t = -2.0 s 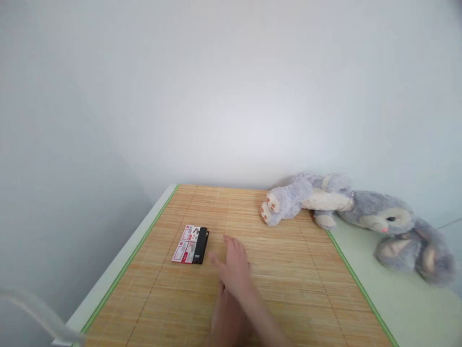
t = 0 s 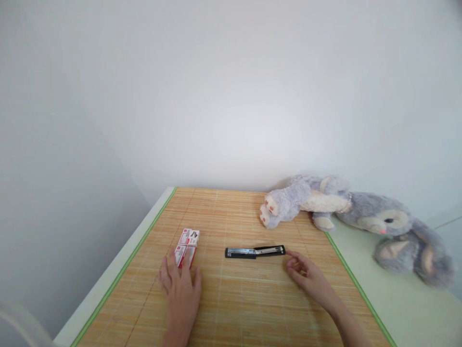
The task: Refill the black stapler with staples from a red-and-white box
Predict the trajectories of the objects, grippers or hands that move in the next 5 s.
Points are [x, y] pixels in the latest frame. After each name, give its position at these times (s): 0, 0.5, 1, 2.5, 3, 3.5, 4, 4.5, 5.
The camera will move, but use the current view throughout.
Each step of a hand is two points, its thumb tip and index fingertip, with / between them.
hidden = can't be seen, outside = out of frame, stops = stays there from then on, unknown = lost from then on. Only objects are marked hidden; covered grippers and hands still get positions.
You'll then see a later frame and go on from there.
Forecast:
black stapler: [255, 252] [255, 252] [255, 252] [255, 252] [255, 252] [264, 272] stops
red-and-white staple box with grey picture: [188, 257] [250, 287] [258, 286] [257, 290] stops
left hand: [198, 268]/[194, 250] [243, 297]/[250, 272] [242, 296]/[242, 282] [251, 302]/[253, 284] [232, 262]/[230, 247] [243, 280]/[244, 268] stops
right hand: [289, 267]/[285, 253] [261, 283]/[258, 288] [268, 297]/[262, 281] [265, 299]/[260, 289] [253, 285]/[249, 283] [251, 271]/[249, 271] [258, 271]/[257, 272] [263, 278]/[256, 270] [280, 269]/[277, 263]

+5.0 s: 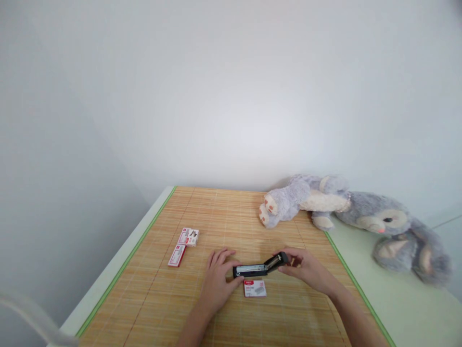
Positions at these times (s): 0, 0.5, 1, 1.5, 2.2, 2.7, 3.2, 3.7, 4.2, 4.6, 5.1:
black stapler: [262, 268] [247, 269] [261, 258] [264, 268] [257, 267] [257, 266] [256, 267] stops
red-and-white staple box with grey picture: [255, 288] [255, 288] [257, 288] [241, 278] [247, 274] [247, 274] hidden hidden hidden hidden hidden
red-and-white staple box: [177, 254] [177, 254] [177, 254] [177, 254] [177, 254] [179, 255] [245, 273] [247, 277] [246, 277] [246, 277] hidden
red-and-white staple box: [184, 235] [184, 235] [184, 235] [184, 235] [184, 235] [184, 235] [184, 235] [184, 235] [185, 237] [191, 252] [248, 277]
left hand: [242, 278]/[243, 266] [243, 278]/[243, 266] [239, 307]/[262, 290] [241, 292]/[249, 265] [241, 273]/[240, 251] [186, 255]/[177, 245] [252, 281]/[244, 256] [256, 301]/[255, 270] [186, 242]/[188, 224] [194, 261]/[192, 240] [245, 292]/[256, 263]
right hand: [279, 268]/[276, 262] [252, 273]/[250, 273] [261, 263]/[264, 262] [261, 263]/[265, 271] [262, 263]/[260, 270] [265, 263]/[260, 265] [265, 261]/[257, 264] [262, 267]/[257, 266] [267, 265]/[258, 265] [265, 265]/[257, 265] [262, 268]/[256, 265]

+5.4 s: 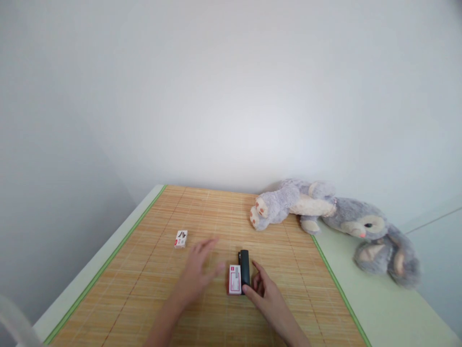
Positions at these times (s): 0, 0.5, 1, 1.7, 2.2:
black stapler: [245, 271] [245, 272] [244, 271] [246, 273] [298, 266]
red-and-white staple box: [235, 280] [235, 280] [235, 280] [237, 275] [291, 268]
small white box with black picture: [181, 239] [209, 245] [233, 256] [236, 256] [283, 252]
left hand: [217, 263]/[216, 241] [210, 238]/[208, 237] [234, 250]/[232, 249] [239, 276]/[230, 255] [293, 279]/[278, 250]
right hand: [246, 285]/[251, 262] [239, 298]/[247, 258] [239, 296]/[242, 263] [246, 295]/[245, 261] [299, 289]/[292, 270]

